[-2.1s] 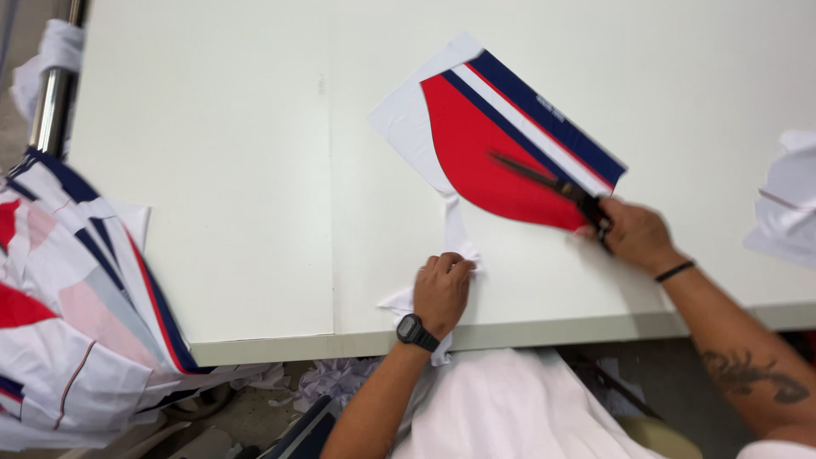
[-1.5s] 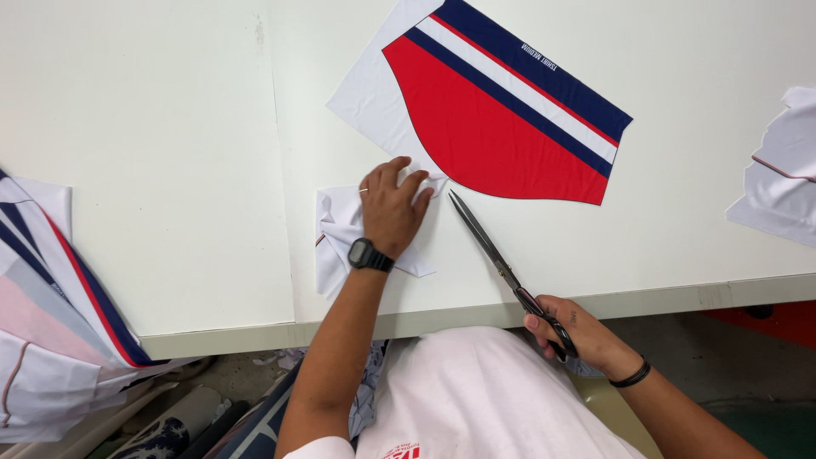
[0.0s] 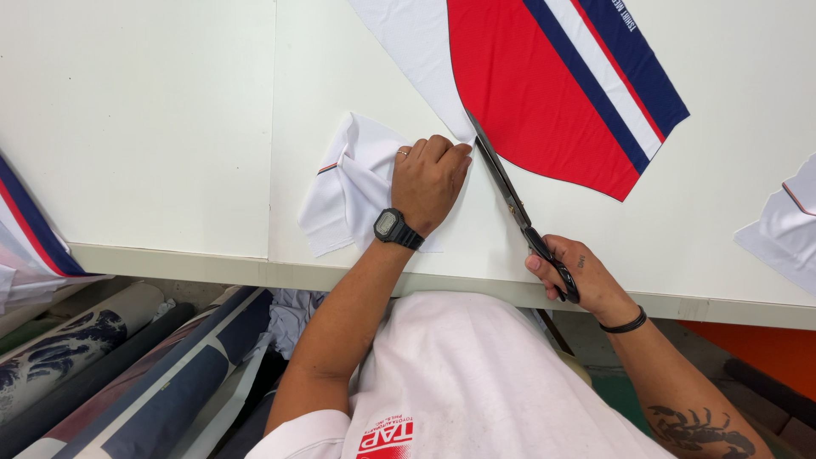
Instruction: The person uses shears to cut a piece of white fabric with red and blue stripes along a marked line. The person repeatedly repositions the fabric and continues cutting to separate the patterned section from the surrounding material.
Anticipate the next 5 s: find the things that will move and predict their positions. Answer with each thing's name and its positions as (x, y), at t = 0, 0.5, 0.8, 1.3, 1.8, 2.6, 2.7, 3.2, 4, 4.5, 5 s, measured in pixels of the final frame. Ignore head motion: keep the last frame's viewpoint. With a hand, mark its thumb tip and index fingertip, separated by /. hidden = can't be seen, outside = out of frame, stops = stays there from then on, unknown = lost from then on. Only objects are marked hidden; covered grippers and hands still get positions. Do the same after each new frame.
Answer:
black-handled tailor's shears: (519, 213) (521, 214) (513, 212) (507, 204) (505, 200) (498, 194) (496, 190) (491, 185) (490, 171) (490, 163) (497, 153)
red, navy and white striped sleeve panel: (557, 77) (556, 78) (557, 68) (551, 66) (553, 66) (551, 61) (551, 60) (551, 55) (549, 47) (562, 46) (567, 35)
large white fabric offcut: (408, 130) (409, 130) (409, 112) (413, 101) (419, 96) (420, 92) (420, 89) (423, 74) (424, 62) (435, 36) (440, 27)
left hand: (467, 160)/(465, 151) (467, 160)/(466, 152) (441, 137)/(438, 131) (433, 134)/(430, 128) (426, 127)/(421, 121) (425, 129)/(421, 125) (425, 129)/(420, 125) (423, 124)/(420, 120) (408, 110)/(404, 104) (444, 80)/(434, 50) (445, 79)/(432, 54)
right hand: (522, 256)/(539, 272) (522, 257)/(540, 273) (522, 255)/(530, 275) (509, 242)/(521, 263) (511, 240)/(519, 264) (506, 229)/(511, 257) (503, 226)/(509, 254) (494, 219)/(500, 250) (489, 206)/(497, 237) (497, 197)/(491, 228) (504, 188)/(501, 222)

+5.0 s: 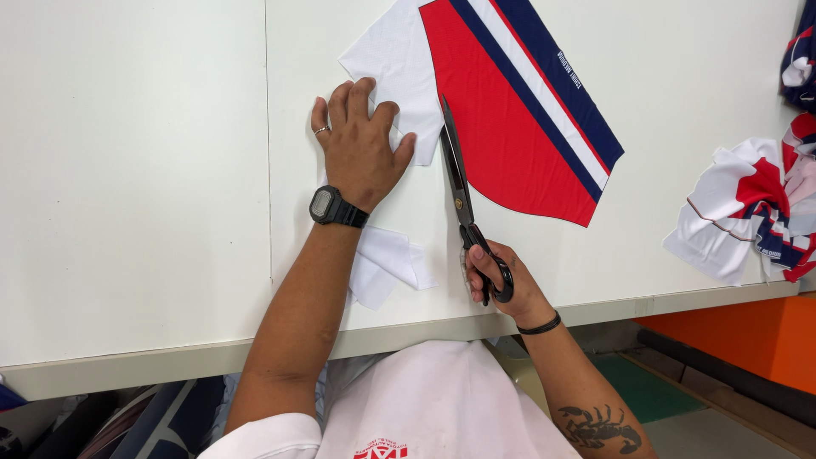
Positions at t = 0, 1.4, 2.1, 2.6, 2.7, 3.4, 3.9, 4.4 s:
black-handled tailor's shears: (464, 209) (449, 204) (447, 183) (449, 174) (449, 166) (448, 156) (449, 138) (449, 134)
large white fabric offcut: (399, 96) (389, 93) (389, 86) (389, 85) (390, 84) (385, 79) stops
left hand: (408, 141)/(394, 120) (404, 140)/(387, 118) (401, 139)/(386, 116) (402, 138)/(385, 114) (401, 139)/(385, 114) (399, 135)/(382, 112) stops
right hand: (476, 244)/(474, 271) (454, 237)/(454, 265) (455, 216)/(456, 243) (462, 205)/(457, 234) (460, 198)/(457, 227) (459, 189)/(466, 217) (467, 167)/(466, 195) (458, 166)/(472, 192)

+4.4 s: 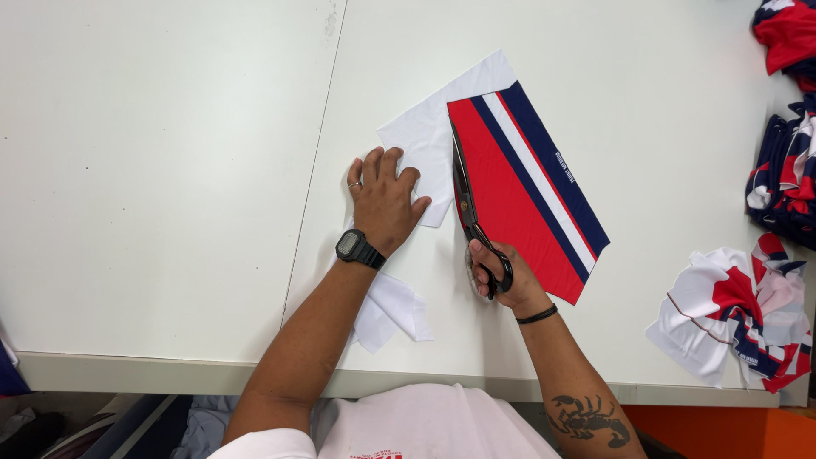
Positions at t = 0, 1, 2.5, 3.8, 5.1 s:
black-handled tailor's shears: (468, 210) (470, 194) (516, 211) (618, 226) (556, 393)
red, navy and white striped sleeve panel: (527, 191) (526, 190) (559, 222) (559, 195) (574, 195)
large white fabric offcut: (423, 156) (422, 156) (402, 236) hidden hidden
small white fabric offcut: hidden hidden (508, 119) (529, 105) (513, 268)
left hand: (425, 204)/(415, 181) (427, 202)/(415, 181) (438, 277)/(402, 232) (467, 185)/(455, 149) (465, 314)/(466, 276)
right hand: (473, 237)/(481, 262) (485, 218)/(480, 245) (526, 243)/(515, 261) (631, 265)/(641, 239) (573, 448)/(559, 452)

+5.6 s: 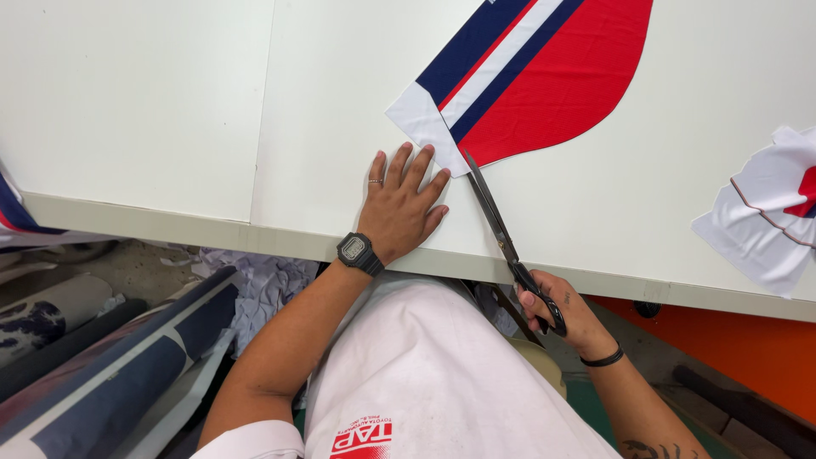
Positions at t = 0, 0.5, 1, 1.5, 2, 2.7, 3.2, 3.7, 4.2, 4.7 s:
black-handled tailor's shears: (507, 247) (511, 247) (510, 247) (506, 238) (505, 235) (496, 221) (494, 216) (487, 205) (490, 201) (486, 193)
red, navy and white striped sleeve panel: (542, 64) (541, 64) (540, 61) (537, 60) (539, 56) (534, 55) (536, 54) (535, 49) stops
small white fabric offcut: (425, 125) (421, 126) (418, 127) (413, 129) (412, 129) (407, 127) (407, 129) (404, 127) stops
right hand: (521, 292)/(522, 300) (524, 291)/(529, 299) (519, 287)/(530, 299) (520, 280)/(525, 292) (519, 274)/(523, 289) (505, 257)/(513, 273) (504, 252)/(512, 271) (497, 239)/(509, 259) (499, 241)/(511, 256) (498, 229)/(511, 248)

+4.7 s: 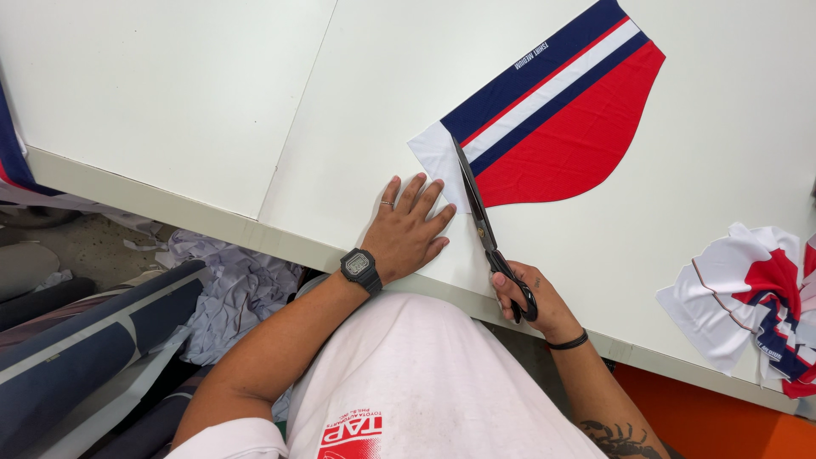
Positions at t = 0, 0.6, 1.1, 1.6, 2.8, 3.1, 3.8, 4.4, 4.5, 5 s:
black-handled tailor's shears: (486, 235) (483, 229) (482, 230) (487, 227) (489, 201) (488, 198) (487, 195) (503, 163) (519, 193) (601, 315)
red, navy and white striped sleeve panel: (557, 116) (557, 114) (556, 116) (548, 108) (550, 109) (552, 113) (550, 107) (513, 115) (528, 149) (399, 166)
small white fabric offcut: (436, 159) (438, 159) (438, 161) (419, 142) (419, 134) (420, 135) (418, 134) hidden hidden hidden
left hand: (446, 240)/(450, 207) (447, 241)/(451, 208) (447, 241)/(450, 208) (447, 204)/(439, 175) (424, 155)/(415, 151) (425, 156)/(416, 151) (414, 152)/(409, 150) (422, 188)/(429, 168) (483, 176)/(489, 145) (388, 200)/(400, 193)
right hand: (492, 270)/(498, 290) (490, 264)/(495, 286) (488, 266)/(494, 286) (508, 264)/(507, 284) (504, 235)/(515, 252) (502, 233)/(515, 247) (504, 230)/(514, 246) (494, 220)/(526, 200) (497, 245)/(530, 218) (560, 334)/(574, 341)

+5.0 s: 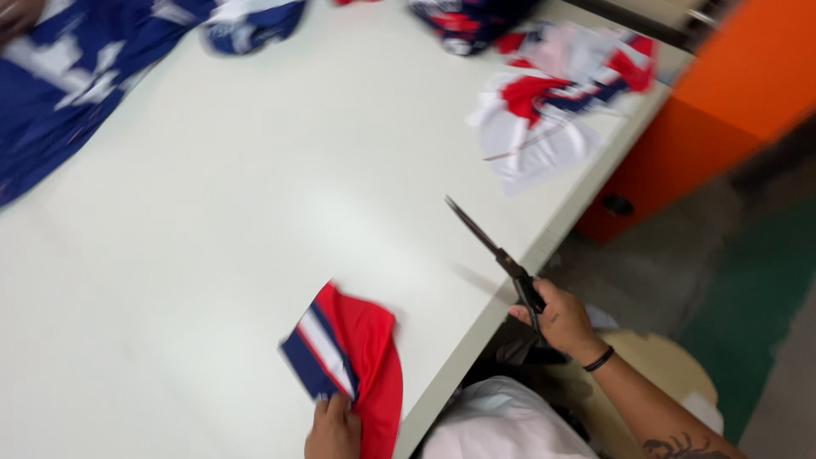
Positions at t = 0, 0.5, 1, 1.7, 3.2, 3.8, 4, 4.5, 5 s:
black-handled tailor's shears: (507, 264) (695, 239) (704, 248) (456, 183) (421, 196) (465, 371) (472, 369) (512, 388) (463, 400)
red, navy and white striped sleeve panel: (349, 354) (428, 253) (549, 41) (549, 41) (549, 41) (549, 41) (549, 41) (549, 41) hidden
white fabric with red and navy sleeve print and brown line: (535, 125) (535, 125) (535, 162) (412, 310) (316, 274) (303, 313) (292, 331) (299, 305) (306, 305)
left hand: (347, 414)/(346, 399) (445, 196)/(452, 193) (519, 242)/(517, 206) (342, 448)/(325, 452) (262, 411)/(230, 400) outside (355, 357)/(341, 334) (360, 208)/(336, 177) (354, 455)/(342, 442)
right hand: (511, 312)/(526, 295) (656, 260)/(663, 261) (671, 264)/(677, 270) (477, 218)/(486, 194) (442, 242)/(451, 228) (495, 415)/(503, 408) (500, 417)/(503, 412) (546, 450)/(536, 438) (497, 438)/(513, 437)

